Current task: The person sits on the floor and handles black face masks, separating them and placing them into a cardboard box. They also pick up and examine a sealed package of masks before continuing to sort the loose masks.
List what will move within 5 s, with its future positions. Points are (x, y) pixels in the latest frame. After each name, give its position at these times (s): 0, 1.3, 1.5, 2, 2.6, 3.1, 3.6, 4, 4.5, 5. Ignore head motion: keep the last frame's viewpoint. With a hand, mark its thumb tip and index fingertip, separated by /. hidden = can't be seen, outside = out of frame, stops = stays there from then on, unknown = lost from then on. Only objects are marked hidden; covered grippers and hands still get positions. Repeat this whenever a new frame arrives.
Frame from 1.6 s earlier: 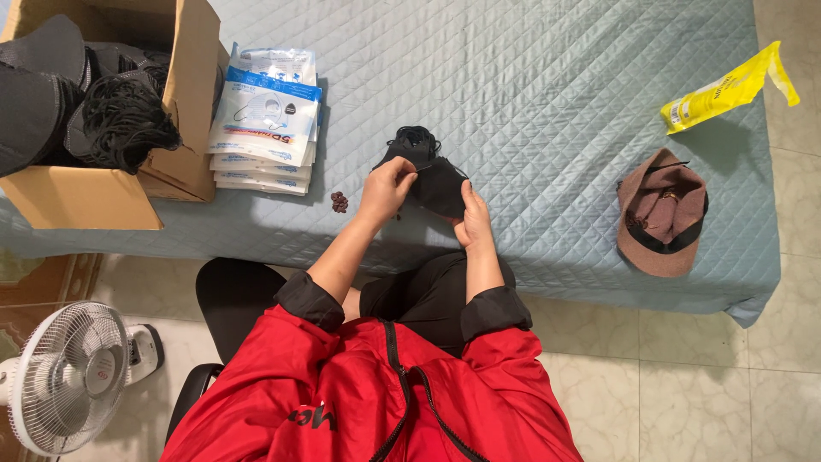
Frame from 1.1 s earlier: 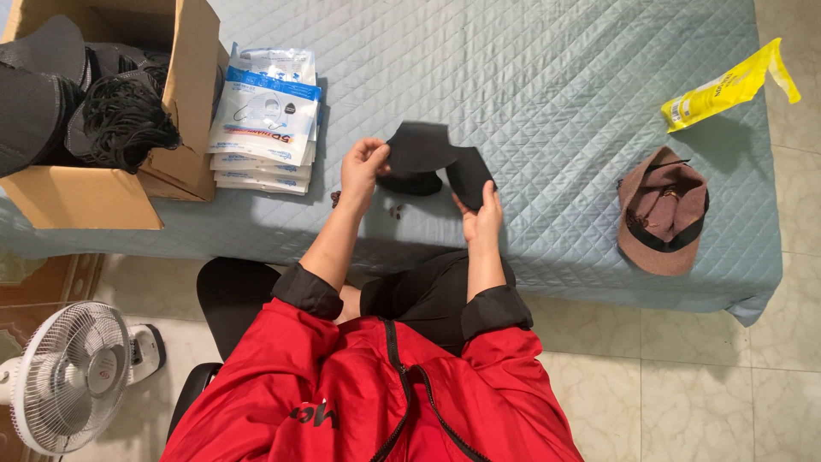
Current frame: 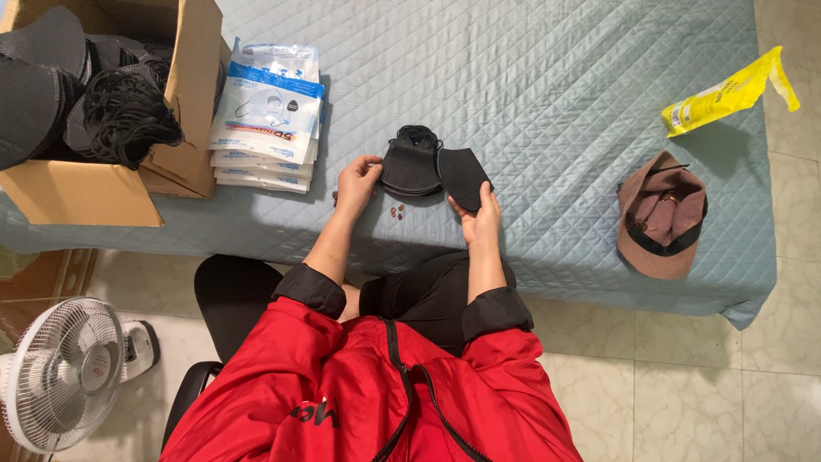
stack of black face masks: (412, 168) (412, 168) (412, 168) (412, 168) (412, 168) (412, 168) (412, 168) (412, 168) (412, 168) (430, 166)
black face mask: hidden hidden hidden (431, 180) (429, 176) (410, 159) (406, 164) hidden hidden hidden
black face mask: (463, 177) (458, 179) (455, 178) (449, 189) (458, 188) (472, 179) (452, 181) (440, 186) (413, 161) hidden
left hand: (380, 168)/(380, 160) (380, 168)/(381, 160) (381, 169)/(380, 161) (409, 165)/(408, 155) (407, 168)/(409, 162) (382, 162)/(384, 153) (389, 160)/(384, 148) (417, 176)/(420, 171) (387, 155)/(392, 142) (401, 174)/(385, 152)
right hand: (486, 178)/(479, 184) (480, 178)/(473, 180) (477, 179)/(469, 180) (461, 182)/(455, 181) (467, 180)/(463, 177) (489, 183)/(485, 182) (468, 181)/(464, 179) (452, 185)/(451, 183) (483, 178)/(471, 171) (433, 193)/(446, 175)

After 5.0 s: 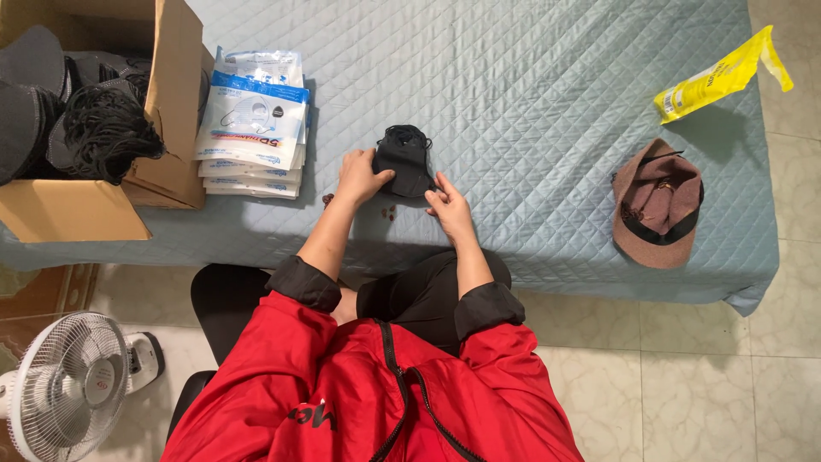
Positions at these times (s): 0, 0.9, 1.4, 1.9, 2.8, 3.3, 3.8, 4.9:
stack of black face masks: (403, 166) (407, 172) (310, 230) (94, 366) (51, 344) outside outside (133, 363)
white and blue mask pouch: (253, 121) (253, 121) (253, 121) (253, 121) (235, 110) (212, 229) (224, 253) (291, 246)
left hand: (393, 174)/(375, 153) (421, 183)/(404, 168) (404, 190)/(404, 164) (332, 284)/(337, 235) (271, 287)/(269, 265) (249, 292)/(241, 262) (250, 309)/(241, 280) (279, 270)/(285, 248)
right hand: (426, 191)/(438, 173) (423, 189)/(437, 180) (431, 203)/(432, 197) (331, 270)/(329, 261) (271, 132)/(272, 131) (261, 251)/(264, 251) (272, 273)/(279, 277) (273, 289)/(281, 289)

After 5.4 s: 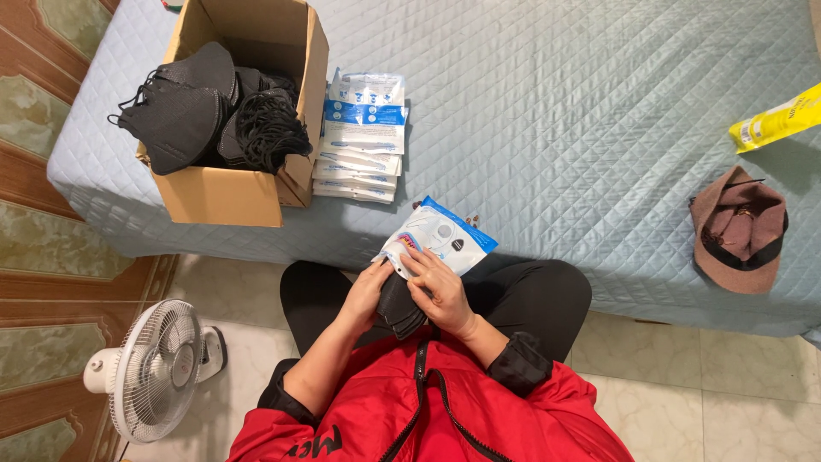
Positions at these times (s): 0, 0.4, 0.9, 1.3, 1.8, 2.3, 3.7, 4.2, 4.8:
white and blue mask pouch: (436, 240) (422, 245) (419, 246) (421, 252) (428, 244) (430, 292) (421, 291) (423, 295) (397, 264)
left hand: (395, 257)/(404, 256) (409, 276)/(399, 277) (415, 268)/(408, 249) (419, 272)/(418, 253) (421, 278)/(425, 260) (414, 313)/(380, 238) (383, 276)/(393, 272) (383, 280)/(393, 275) (350, 273)/(360, 263)
right hand: (404, 283)/(408, 284) (420, 270)/(423, 273) (402, 297)/(404, 298) (405, 295)/(409, 297) (421, 285)/(422, 285) (455, 276)/(458, 280) (441, 283)/(439, 280) (458, 293)/(453, 294) (500, 247)/(474, 275)

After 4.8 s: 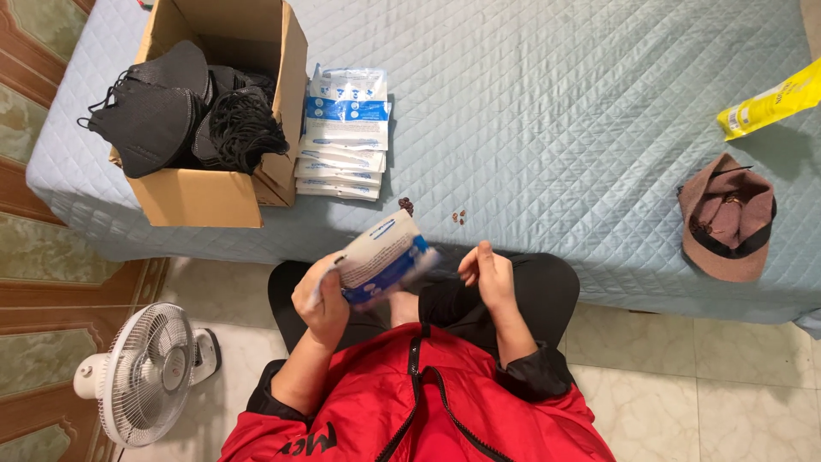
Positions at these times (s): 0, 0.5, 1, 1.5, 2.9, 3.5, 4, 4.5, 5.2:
white and blue mask pouch: (378, 261) (424, 250) (416, 275) (409, 278) (603, 148) (616, 156) stops
left hand: (330, 271)/(340, 261) (453, 336)/(458, 291) (372, 244)/(376, 259) (357, 242)/(360, 270) (342, 246)/(352, 247) (332, 253)/(343, 254) (313, 254)/(323, 254) (244, 224)/(252, 220) (162, 170)/(129, 140)
right hand: (486, 240)/(461, 270) (455, 249)/(441, 251) (450, 256)/(442, 274) (447, 258)/(444, 257) (611, 161)/(610, 164) (626, 171)/(615, 171) (642, 179)/(623, 190) (559, 200)/(556, 202) (508, 213)/(506, 208)

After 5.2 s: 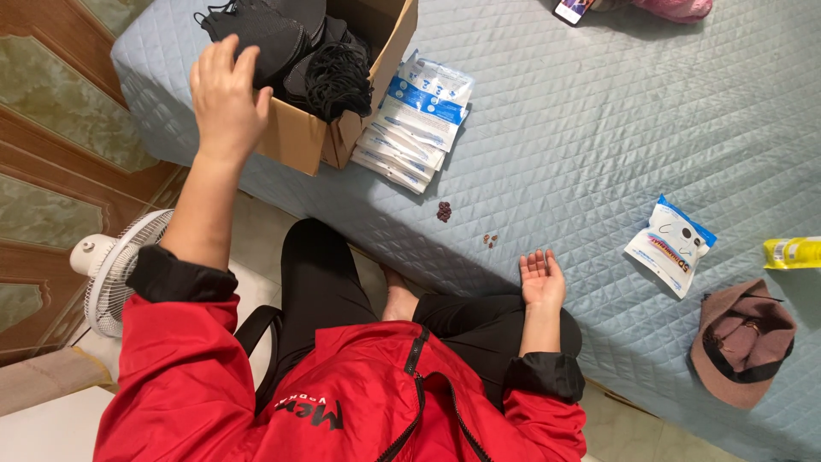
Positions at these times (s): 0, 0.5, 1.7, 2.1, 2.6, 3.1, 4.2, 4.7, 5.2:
bundle of black face masks: (259, 38) (271, 38) (495, 203) (544, 245) (575, 236) (551, 235) stops
left hand: (266, 90)/(253, 51) (253, 66)/(262, 16) (463, 215)/(489, 176) (535, 279)/(557, 252) (495, 252)/(510, 235) (519, 229)/(517, 203) (514, 226)/(517, 214) (518, 233)/(516, 217) (515, 227)/(508, 226)
right hand: (548, 257)/(548, 252) (549, 258)/(550, 252) (535, 259)/(465, 270) (577, 244)/(538, 229) (604, 242)/(577, 230) (571, 235)/(547, 230) stops

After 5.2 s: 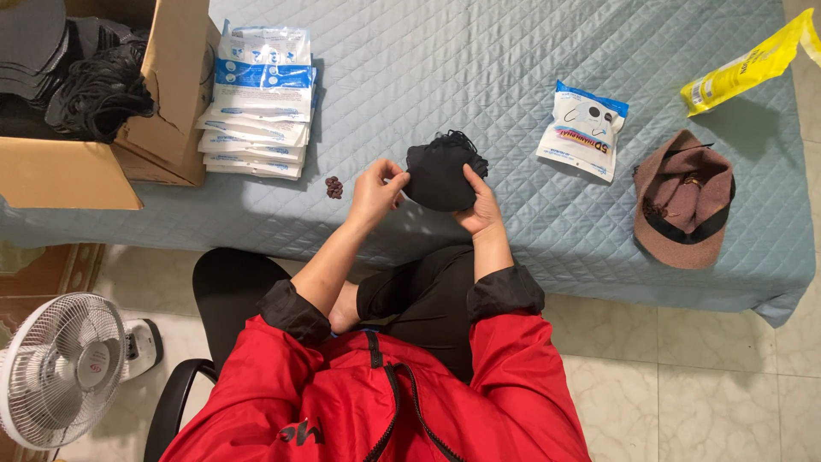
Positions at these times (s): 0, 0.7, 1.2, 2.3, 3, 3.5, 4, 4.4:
bundle of black face masks: (444, 173) (498, 159) (468, 162) (458, 166) (488, 162) (479, 163) (465, 165) (462, 166)
black face mask: hidden (419, 127) (404, 156) (400, 160) (400, 160) hidden hidden hidden
black face mask: hidden hidden hidden (440, 167) (412, 124) (408, 155) (407, 157) (401, 156)
left hand: (409, 176)/(401, 178) (384, 137)/(385, 127) (380, 158)/(382, 150) (413, 178)/(404, 160) (378, 136)/(376, 129) (378, 158)/(380, 150) (381, 160)/(382, 151) (367, 148)/(365, 142)
right hand: (460, 161)/(450, 163) (510, 162)/(502, 166) (486, 165)/(476, 168) (462, 171)/(462, 165) (495, 163)/(487, 167) (490, 163)/(483, 169) (479, 168)/(470, 169) (477, 167)/(467, 168)

